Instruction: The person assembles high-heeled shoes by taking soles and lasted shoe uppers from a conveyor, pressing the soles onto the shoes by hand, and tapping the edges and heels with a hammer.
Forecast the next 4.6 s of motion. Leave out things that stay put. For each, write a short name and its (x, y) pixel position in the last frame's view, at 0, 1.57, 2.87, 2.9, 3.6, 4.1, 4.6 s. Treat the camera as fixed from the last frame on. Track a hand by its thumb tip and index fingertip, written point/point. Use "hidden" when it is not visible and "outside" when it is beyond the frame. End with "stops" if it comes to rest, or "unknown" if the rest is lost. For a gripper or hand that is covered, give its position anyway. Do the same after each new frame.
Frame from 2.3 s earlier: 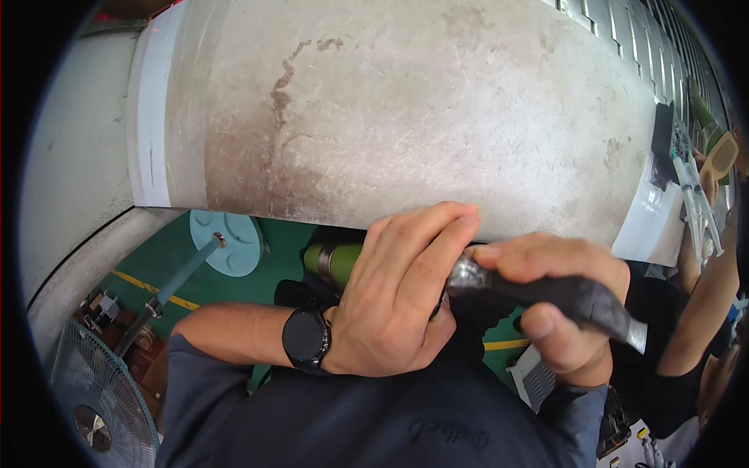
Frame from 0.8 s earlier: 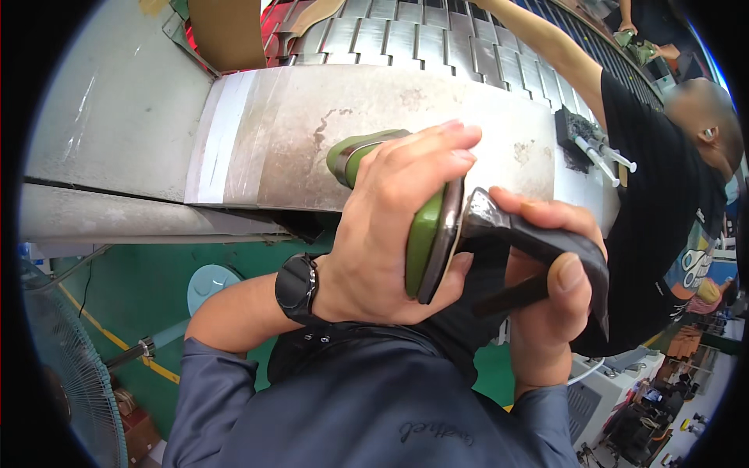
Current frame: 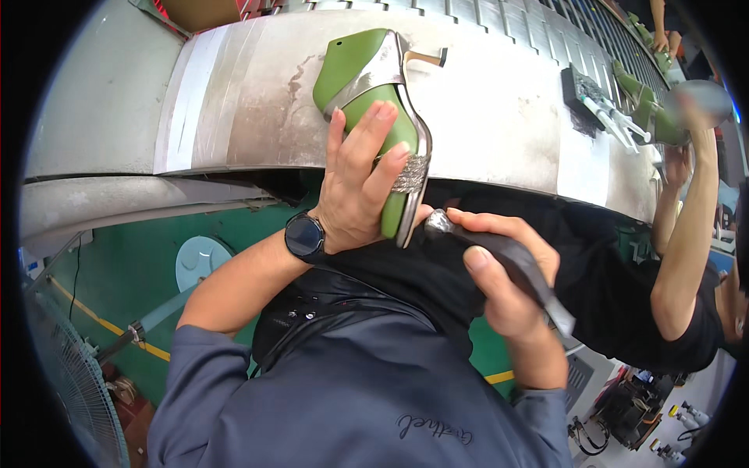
black cobbler's hammer: (503, 254) (508, 255) (508, 122) (507, 120) (521, 156) (500, 85) (489, 70)
left hand: (430, 197)/(416, 148) (405, 186)/(404, 176) (419, 206)/(405, 201) (420, 208)/(407, 202) (404, 205)/(405, 193) (416, 209)/(417, 197) (408, 192)/(406, 180)
right hand: (462, 259)/(462, 221) (450, 234)/(446, 184) (454, 89)/(450, 99) (452, 85)/(448, 94) (470, 119)/(465, 122) (441, 50)/(442, 60) (430, 56)/(426, 68)

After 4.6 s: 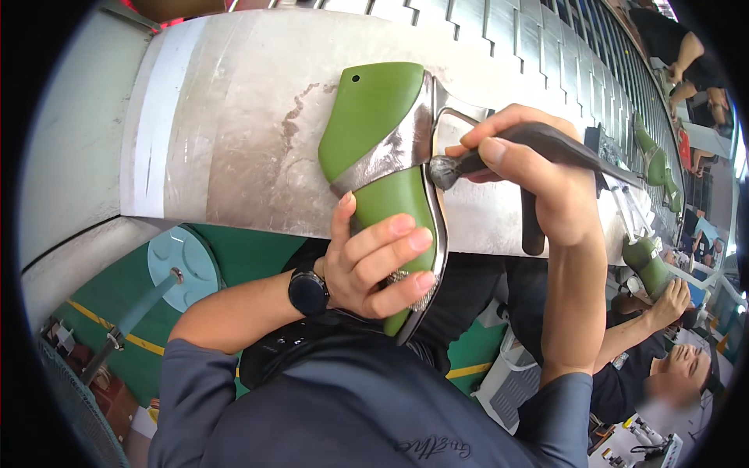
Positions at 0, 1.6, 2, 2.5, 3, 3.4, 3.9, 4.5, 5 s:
black cobbler's hammer: (532, 140) (494, 190) (494, 190) (559, 166) (560, 144) stops
silver high-heeled shoe on green last: (386, 181) (567, 75) (582, 47) (596, 53) stops
tan sole with silver heel: hidden outside outside outside (536, 39) (577, 11) (580, 53) (538, 105) (499, 110)
silver shoe upper on green last: hidden outside outside outside outside outside outside (369, 177) (380, 128)
left hand: (419, 266)/(426, 274) (340, 159)/(333, 100) (337, 159)/(333, 103) outside outside outside outside (276, 202)/(255, 109) (450, 75)/outside
right hand: (487, 136)/(472, 138) (585, 105)/(564, 82) (557, 62)/(577, 62) (514, 140)/(526, 110) (447, 105)/(466, 79) (442, 127)/(469, 99) (466, 103)/(488, 83) (507, 90)/(485, 147) (486, 119)/(486, 129)

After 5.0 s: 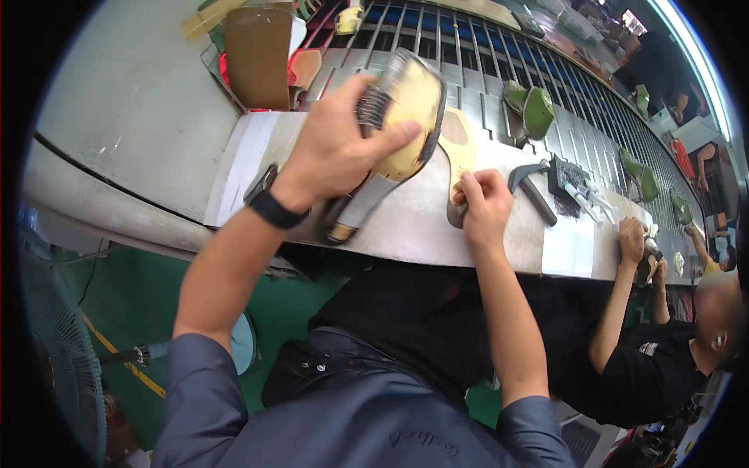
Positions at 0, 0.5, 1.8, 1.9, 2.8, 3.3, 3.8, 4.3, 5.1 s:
tan sole with silver heel: (459, 158) (461, 242) (403, 262) (402, 260) (424, 258) (455, 234) (498, 205) (432, 266) (300, 223)
silver shoe upper on green last: (386, 140) (333, 156) (354, 189) (356, 190) (363, 198) (381, 222) (422, 208) (396, 191) (324, 204)
left hand: (411, 132)/(386, 97) (320, 88)/(333, 70) (414, 291)/(448, 169) (414, 297)/(447, 173) (429, 251)/(467, 164) (417, 98)/(491, 118) (466, 100)/(503, 93) (417, 233)/(451, 164) (349, 229)/(327, 197)
right hand: (459, 170)/(463, 178) (499, 297)/(488, 281) (433, 293)/(403, 293) (431, 295)/(402, 293) (448, 284)/(414, 282) (479, 243)/(439, 245) (518, 193)/(479, 189) (469, 288)/(426, 298) (340, 322)/(357, 321)

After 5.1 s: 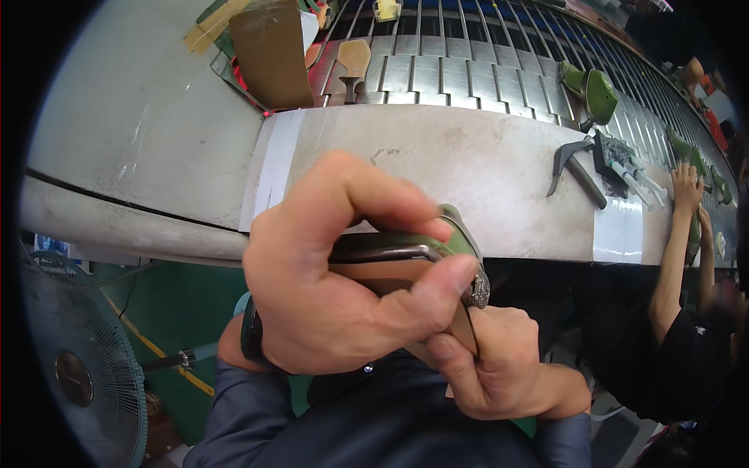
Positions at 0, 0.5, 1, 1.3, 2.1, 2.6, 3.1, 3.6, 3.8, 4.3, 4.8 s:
tan sole with silver heel: (410, 287) (370, 268) (379, 262) (426, 253) (487, 257) (477, 256) (472, 252) (496, 225) stops
silver shoe upper on green last: (427, 248) (406, 227) (414, 223) (462, 239) (462, 241) (453, 234) (452, 235) (467, 218) (468, 222) stops
left hand: (438, 254)/(410, 219) (326, 163)/(316, 163) (313, 159)/(311, 158) (436, 206)/(426, 163) (471, 139)/(488, 167) (422, 129)/(491, 167) (426, 142)/(489, 169) (511, 116)/(509, 133) (514, 118)/(512, 132) (516, 114)/(510, 133) (501, 89)/(511, 130)
right hand: (419, 341)/(436, 337) (421, 291)/(437, 287) (428, 277)/(446, 280) (467, 270)/(505, 193) (513, 270)/(539, 218) (493, 234)/(504, 211) (485, 221)/(492, 199) (501, 166)/(515, 159) (492, 187)/(508, 204) (482, 194)/(514, 211) (480, 162)/(502, 139)

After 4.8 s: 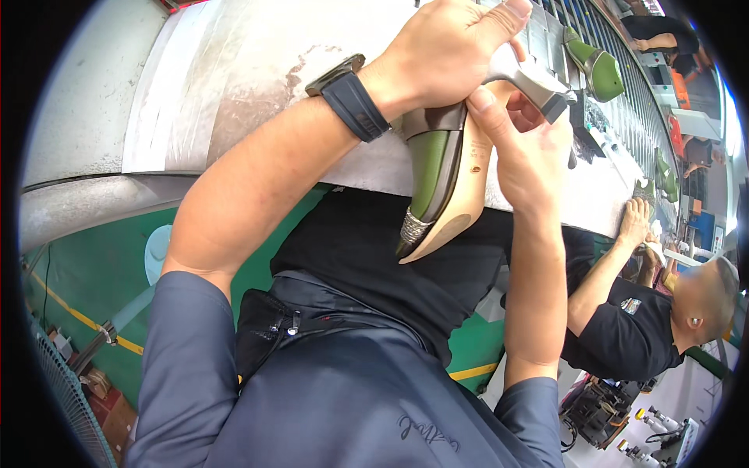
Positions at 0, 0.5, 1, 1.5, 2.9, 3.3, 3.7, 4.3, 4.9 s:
black cobbler's hammer: (555, 115) (555, 115) (555, 115) (555, 115) (563, 116) (552, 139) (572, 190) (610, 106) (543, 205)
tan sole with silver heel: (473, 170) (475, 160) (452, 131) (430, 187) (475, 162) (466, 164) (483, 159) (500, 145) (504, 134)
silver shoe upper on green last: (433, 158) (430, 155) (422, 141) (436, 138) (466, 123) (475, 123) (479, 130) stops
left hand: (523, 8)/(508, 57) (534, 13)/(510, 59) outside/(424, 15) (399, 215)/(413, 132) (445, 197)/(453, 95) (484, 157)/(521, 72) (476, 160)/(524, 83) (464, 162)/(524, 82) (469, 157)/(520, 77)
right hand: (474, 83)/(494, 64) (449, 168)/(469, 110) (455, 139)/(472, 97) (467, 177)/(496, 108) (555, 125)/(564, 107) (545, 144)/(552, 115) (539, 169)/(538, 145) (568, 100)/(562, 87) (494, 184)/(512, 153)

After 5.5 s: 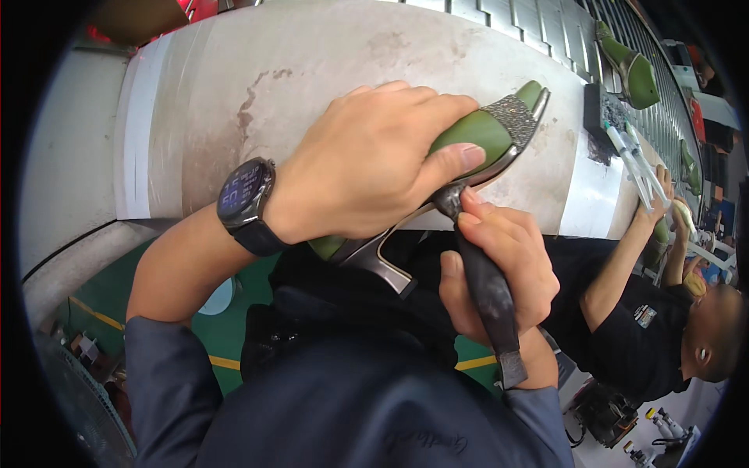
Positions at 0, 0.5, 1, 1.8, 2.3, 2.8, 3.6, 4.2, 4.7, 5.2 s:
black cobbler's hammer: (485, 281) (472, 288) (600, 209) (573, 189) (647, 423) (535, 385) (491, 228) (463, 277) (502, 233) (440, 363)
tan sole with silver heel: (427, 213) (440, 205) (388, 255) (613, 201) (586, 315) (418, 274) (389, 139) (400, 153) (399, 149) (404, 161)
silver shoe upper on green last: (451, 146) (452, 144) (476, 152) (565, 201) (504, 270) (347, 236) (336, 130) stops
left hand: (463, 150)/(466, 106) (466, 151)/(467, 108) (494, 183)/(490, 107) (579, 232)/(696, 127) (546, 291)/(695, 254) (432, 334)/(438, 365) (377, 229)/(369, 197) (375, 222)/(379, 201) (377, 222)/(377, 200) (375, 211)/(375, 190)
right hand: (447, 242)/(465, 214) (420, 266)/(432, 229) (566, 171)/(567, 146) (546, 146)/(537, 131) outside/(664, 363) (491, 372)/(499, 340) (481, 228)/(468, 184) (460, 295)/(460, 249) (457, 259)/(476, 197) (391, 340)/(388, 314)

